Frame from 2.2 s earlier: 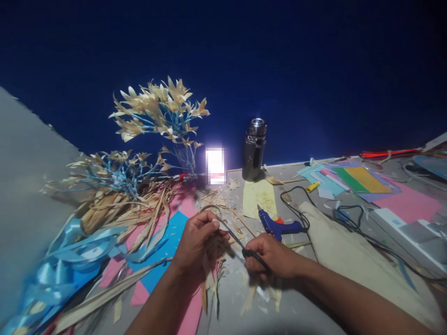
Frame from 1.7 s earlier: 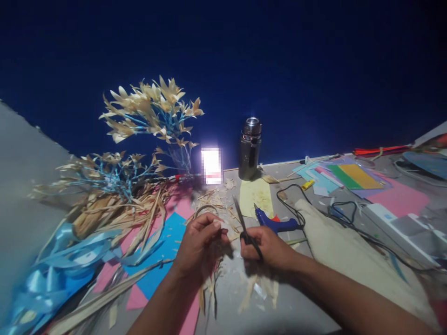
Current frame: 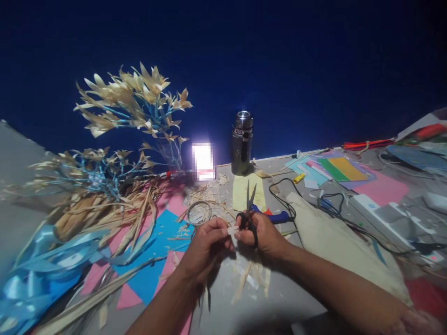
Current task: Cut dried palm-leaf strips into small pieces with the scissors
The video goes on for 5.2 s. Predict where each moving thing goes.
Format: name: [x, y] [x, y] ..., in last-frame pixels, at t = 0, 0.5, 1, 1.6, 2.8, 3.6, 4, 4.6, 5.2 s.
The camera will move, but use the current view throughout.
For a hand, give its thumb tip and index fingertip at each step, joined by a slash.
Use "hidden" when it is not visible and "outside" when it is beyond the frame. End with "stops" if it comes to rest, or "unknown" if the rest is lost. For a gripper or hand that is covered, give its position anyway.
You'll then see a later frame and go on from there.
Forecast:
black-handled scissors: [248, 211] [248, 211] [242, 224] [234, 240] [234, 241] [250, 209] [241, 214] [230, 236] [230, 234]
small dried palm-leaf piece: [233, 232] [229, 232] [213, 226] [211, 223] [212, 221] [234, 233] [229, 228] [223, 225] [224, 228]
left hand: [230, 232]/[227, 234] [227, 230]/[223, 230] [213, 222]/[207, 223] [208, 221]/[204, 221] [208, 220]/[203, 220] [230, 230]/[229, 236] [227, 224]/[223, 229] [224, 219]/[221, 225] [224, 220]/[222, 227]

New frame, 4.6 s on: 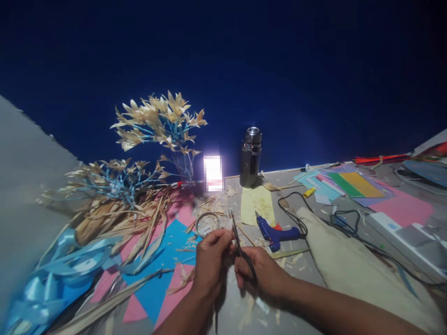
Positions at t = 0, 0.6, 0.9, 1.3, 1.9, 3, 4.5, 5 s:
black-handled scissors: [240, 249] [239, 248] [252, 229] [259, 224] [257, 227] hidden [248, 233] [246, 239]
small dried palm-leaf piece: [233, 237] [233, 240] [238, 243] [244, 246] [242, 248] [227, 205] hidden hidden
left hand: [234, 231]/[231, 238] [234, 232]/[231, 239] [238, 236]/[235, 242] [242, 249]/[239, 251] [243, 245]/[236, 250] [232, 206]/[226, 208] [203, 268]/[202, 283] [212, 270]/[205, 282]
right hand: [232, 260]/[238, 277] [232, 261]/[242, 278] [241, 243]/[242, 246] [246, 246]/[251, 237] [240, 250]/[246, 238] unknown

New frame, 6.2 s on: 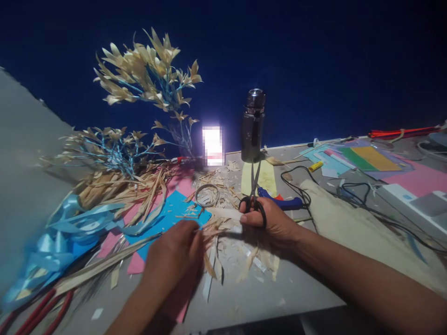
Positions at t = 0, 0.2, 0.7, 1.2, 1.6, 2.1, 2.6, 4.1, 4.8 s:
black-handled scissors: [252, 196] [254, 196] [243, 201] [238, 222] [239, 222] [237, 230] [243, 212] [249, 203] [232, 230]
pale dried palm-leaf strip: [225, 215] [228, 220] [214, 191] [217, 206] [218, 207] [218, 217] [207, 203] [232, 220] [214, 210]
left hand: [197, 231]/[198, 235] [190, 214]/[193, 216] [213, 199]/[211, 204] [216, 205]/[217, 210] [217, 206]/[216, 213] [220, 208]/[216, 214] [209, 196]/[203, 200] [234, 223]/[230, 222] [221, 213]/[213, 217]
right hand: [238, 222]/[242, 213] [241, 226]/[243, 214] [234, 217]/[237, 219] [230, 244]/[241, 241] [231, 245]/[245, 240] [235, 249]/[252, 244] [232, 228]/[247, 230] [232, 228]/[240, 216] [226, 248]/[236, 256]

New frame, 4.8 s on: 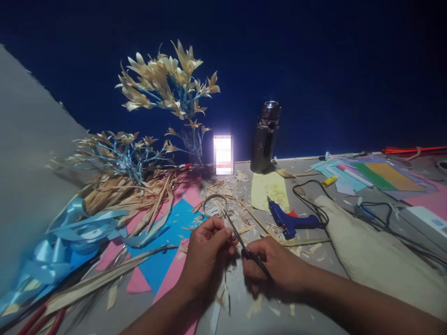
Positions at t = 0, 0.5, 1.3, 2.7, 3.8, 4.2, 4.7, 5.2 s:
black-handled scissors: [244, 248] [245, 249] [246, 249] [251, 252] [252, 251] [252, 252] [268, 217] [264, 223]
pale dried palm-leaf strip: [228, 225] [227, 226] [227, 226] [226, 231] [222, 226] [222, 225] [243, 238] [245, 237]
left hand: [235, 230]/[226, 234] [233, 231]/[225, 234] [233, 231]/[225, 235] [228, 235]/[224, 234] [224, 223]/[214, 230] [224, 223]/[214, 230] [242, 233]/[233, 237] [250, 241]/[240, 242]
right hand: [239, 270]/[249, 280] [240, 275]/[254, 284] [243, 274]/[260, 283] [249, 276]/[271, 287] [251, 281]/[272, 286] [251, 279]/[274, 284] [250, 250]/[254, 236] [246, 251]/[252, 240]

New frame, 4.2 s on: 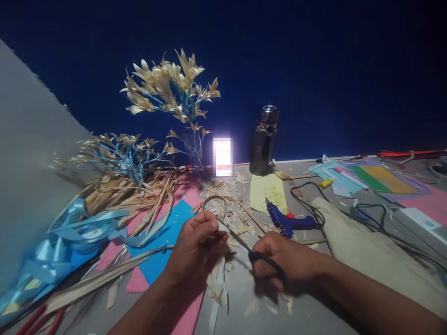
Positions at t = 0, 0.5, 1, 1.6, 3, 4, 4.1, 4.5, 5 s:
black-handled scissors: [250, 251] [266, 218] [262, 223] [244, 248] [263, 217] [246, 248] stops
pale dried palm-leaf strip: [221, 224] [242, 238] [244, 236] [229, 229] [243, 239] [227, 228] [227, 229] [225, 225] [226, 225]
left hand: [223, 223]/[214, 229] [241, 233]/[232, 237] [248, 240]/[239, 241] [236, 236]/[226, 237] [243, 243]/[236, 244] [231, 229]/[224, 231] stops
right hand: [249, 277]/[271, 282] [249, 249]/[252, 235] [244, 249]/[251, 240] [241, 273]/[257, 280] [245, 242]/[252, 234] [241, 273]/[257, 279] [242, 273]/[258, 279] [248, 274]/[258, 284] [243, 272]/[257, 284]

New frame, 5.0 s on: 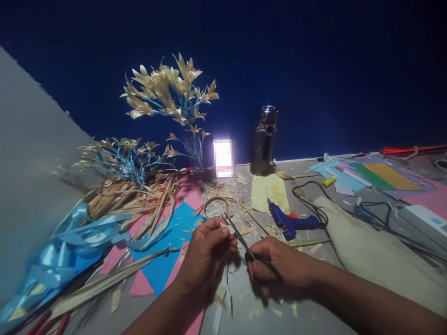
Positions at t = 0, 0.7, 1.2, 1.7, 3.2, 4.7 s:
black-handled scissors: [248, 250] [247, 251] [248, 254] [251, 240] [246, 246] [267, 221]
pale dried palm-leaf strip: [228, 227] [227, 227] [225, 227] [226, 228] [236, 230] [251, 249]
left hand: [233, 230]/[224, 230] [232, 229]/[224, 231] [231, 231]/[223, 234] [233, 232]/[226, 233] [240, 231]/[232, 237] [254, 250]/[246, 254]
right hand: [246, 274]/[260, 286] [247, 278]/[260, 285] [252, 282]/[263, 288] [243, 265]/[253, 263] [240, 260]/[249, 286] [252, 255]/[255, 238]

